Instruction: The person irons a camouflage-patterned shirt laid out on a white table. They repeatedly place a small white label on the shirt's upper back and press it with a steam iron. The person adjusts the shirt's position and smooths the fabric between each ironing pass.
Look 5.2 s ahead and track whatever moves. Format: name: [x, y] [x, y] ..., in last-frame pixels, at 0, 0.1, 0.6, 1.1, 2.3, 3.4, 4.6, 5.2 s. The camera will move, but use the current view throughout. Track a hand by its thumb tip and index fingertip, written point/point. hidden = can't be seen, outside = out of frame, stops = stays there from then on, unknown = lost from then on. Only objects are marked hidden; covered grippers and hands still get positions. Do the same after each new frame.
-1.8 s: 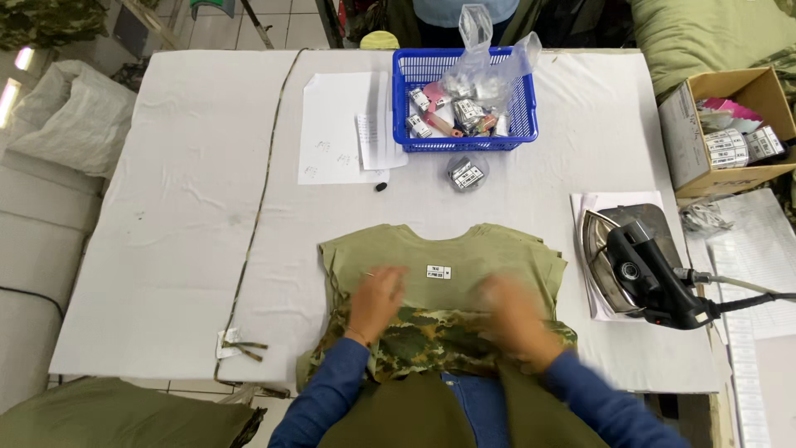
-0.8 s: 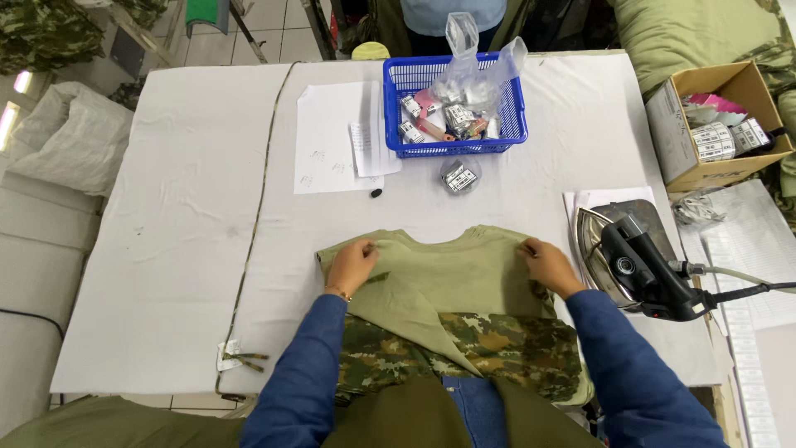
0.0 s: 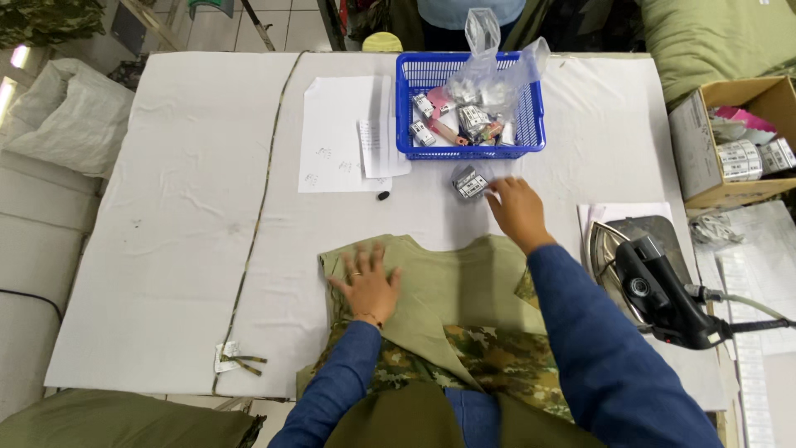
black steam iron: [647, 286] [647, 286] [647, 286] [647, 286] [647, 286] [643, 276] [668, 284] [671, 287]
green and camouflage shirt: hidden hidden hidden hidden hidden hidden [451, 351] [452, 320]
small white label: hidden hidden [483, 166] [443, 249] [446, 284] [445, 285] [445, 285] hidden
left hand: [394, 269]/[377, 245] [396, 270]/[380, 243] [385, 262]/[365, 241] [433, 247]/[432, 239] [434, 286]/[400, 245] [335, 265]/[326, 250] [441, 323]/[434, 323] [387, 258]/[372, 258]
right hand: [488, 197]/[492, 189] [476, 183]/[477, 176] [480, 175]/[484, 160] [457, 289]/[473, 257] [456, 288]/[477, 278] [620, 244]/[651, 237] [617, 246]/[663, 225] [526, 281]/[532, 270]

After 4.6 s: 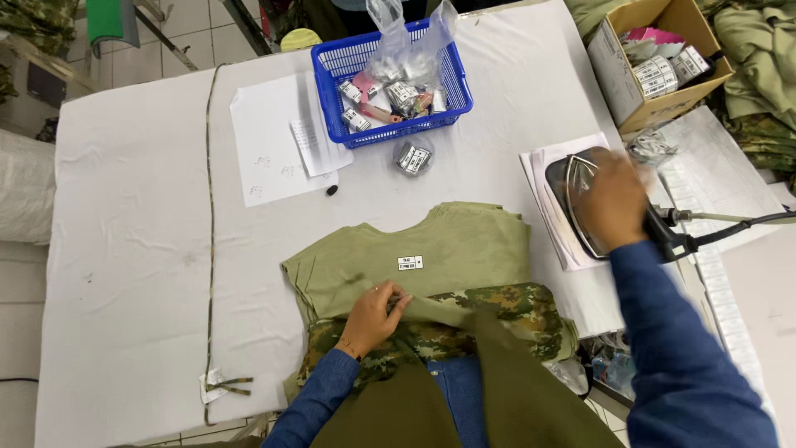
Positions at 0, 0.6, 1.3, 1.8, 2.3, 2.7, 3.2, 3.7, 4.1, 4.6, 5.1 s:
black steam iron: [614, 209] [619, 212] [619, 212] [619, 212] [619, 212] [619, 212] [619, 212] [613, 207] [492, 227] [501, 228] [602, 210]
green and camouflage shirt: [429, 324] [427, 295] [420, 289] stops
small white label: hidden hidden hidden [421, 151] [418, 263] [411, 258] stops
left hand: [409, 299]/[404, 301] [346, 250]/[332, 253] [392, 271]/[390, 250] [366, 258]/[347, 233] [387, 264]/[357, 240] [403, 265]/[359, 236] [403, 267]/[360, 237] [339, 259]/[316, 240] [319, 257]/[306, 241] [303, 261]/[294, 248] [365, 283]/[367, 272]
right hand: [559, 185]/[595, 154] [487, 240]/[491, 228] [456, 205]/[457, 194] [417, 155]/[417, 146] [431, 266]/[449, 252] [423, 265]/[444, 248] [423, 263]/[444, 248] [597, 174]/[620, 164] [461, 226]/[462, 213] [483, 219]/[491, 208] [519, 234]/[523, 214]

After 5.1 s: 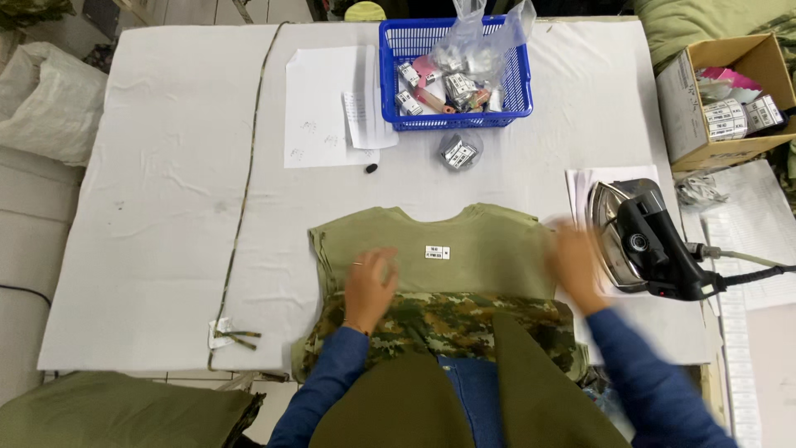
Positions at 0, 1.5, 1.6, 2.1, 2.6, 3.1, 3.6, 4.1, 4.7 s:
black steam iron: [645, 241] [645, 241] [645, 241] [645, 241] [645, 241] [645, 241] [645, 241] [590, 241] [522, 233]
small white label: hidden hidden hidden [462, 193] [436, 251] stops
left hand: [392, 266]/[396, 255] [410, 273]/[401, 248] [382, 246]/[351, 223] [400, 254]/[384, 227] [419, 253]/[387, 221] [423, 256]/[390, 218] [409, 244]/[383, 216] [350, 233]/[342, 214] [326, 234]/[325, 219]
right hand: [551, 249]/[560, 230] [475, 173]/[477, 171] [462, 159]/[464, 148] [456, 198]/[464, 185] [445, 257]/[469, 244] [447, 256]/[466, 240] [505, 232]/[522, 226] [558, 217]/[579, 203] [488, 220]/[511, 218]

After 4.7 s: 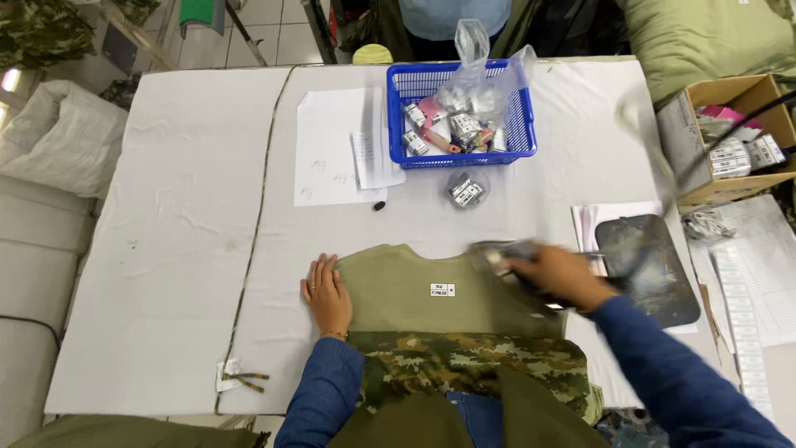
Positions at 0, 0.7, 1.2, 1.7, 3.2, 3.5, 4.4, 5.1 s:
black steam iron: [532, 276] [660, 283] stops
green and camouflage shirt: hidden [455, 373] [456, 369] [454, 329] [450, 322] stops
small white label: hidden hidden hidden hidden [477, 189] [460, 271] [445, 290] [444, 289]
left hand: [336, 274]/[335, 258] [452, 351]/[448, 345] [388, 366]/[387, 354] [389, 267]/[380, 265] [407, 281]/[391, 253] [409, 283]/[393, 254] [436, 292]/[399, 257] [402, 279]/[371, 254]
right hand: [498, 263]/[521, 259] [454, 365]/[463, 362] [536, 368]/[525, 364] [521, 284]/[523, 272] [473, 195]/[477, 183] [464, 273]/[467, 263] [456, 296]/[475, 274] [576, 249]/[603, 242]

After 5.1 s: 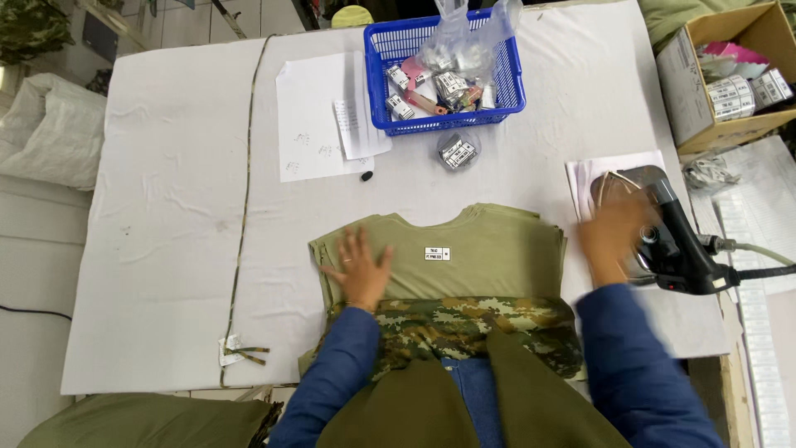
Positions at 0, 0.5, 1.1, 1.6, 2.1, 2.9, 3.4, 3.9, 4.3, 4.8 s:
black steam iron: [657, 234] [499, 236] [637, 225] [652, 233] stops
green and camouflage shirt: hidden hidden hidden [439, 329] [446, 321] [439, 291] stops
left hand: [390, 244]/[359, 222] [342, 242]/[329, 224] [339, 245]/[326, 227] [433, 308]/[433, 304] [403, 312]/[413, 301] [345, 239]/[339, 240] [406, 256]/[400, 227] [386, 241]/[370, 215] [385, 240]/[367, 216] [422, 258]/[389, 224]
right hand: [567, 202]/[595, 194] [460, 249]/[464, 234] [612, 187]/[641, 187] [447, 326]/[457, 322] [493, 301]/[489, 291] [511, 226]/[510, 218] [491, 250]/[492, 218] [463, 152]/[464, 146] [443, 253]/[462, 247] [444, 254]/[463, 240]

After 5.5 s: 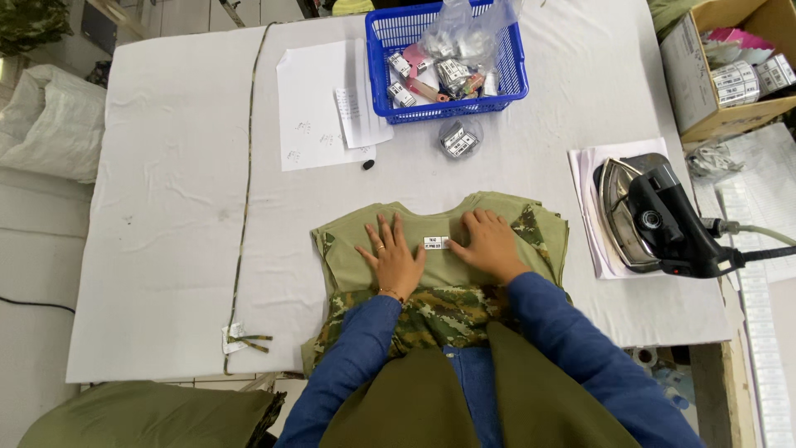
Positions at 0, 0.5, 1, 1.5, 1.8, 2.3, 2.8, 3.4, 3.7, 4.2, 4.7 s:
black steam iron: [658, 220] [641, 214] [430, 242] [654, 222] [663, 227] stops
green and camouflage shirt: hidden hidden hidden hidden hidden [451, 313] [447, 277] stops
small white label: hidden hidden hidden hidden hidden hidden hidden hidden hidden [460, 136] [446, 251]
left hand: [421, 245]/[396, 215] [360, 229]/[341, 211] [322, 235]/[318, 219] [337, 229]/[327, 219] [401, 268]/[402, 254] [437, 302]/[432, 309] [357, 238]/[358, 230] [370, 221]/[355, 201] [415, 244]/[404, 217] [418, 254]/[409, 221] [402, 246]/[376, 223]
right hand: [448, 244]/[467, 229] [619, 179]/[649, 162] [398, 258]/[396, 227] [642, 183]/[670, 196] [466, 304]/[468, 291] [483, 307]/[471, 297] [535, 224]/[538, 213] [521, 208]/[527, 190] [470, 170]/[471, 163] [454, 139]/[462, 130] [456, 249]/[475, 238]

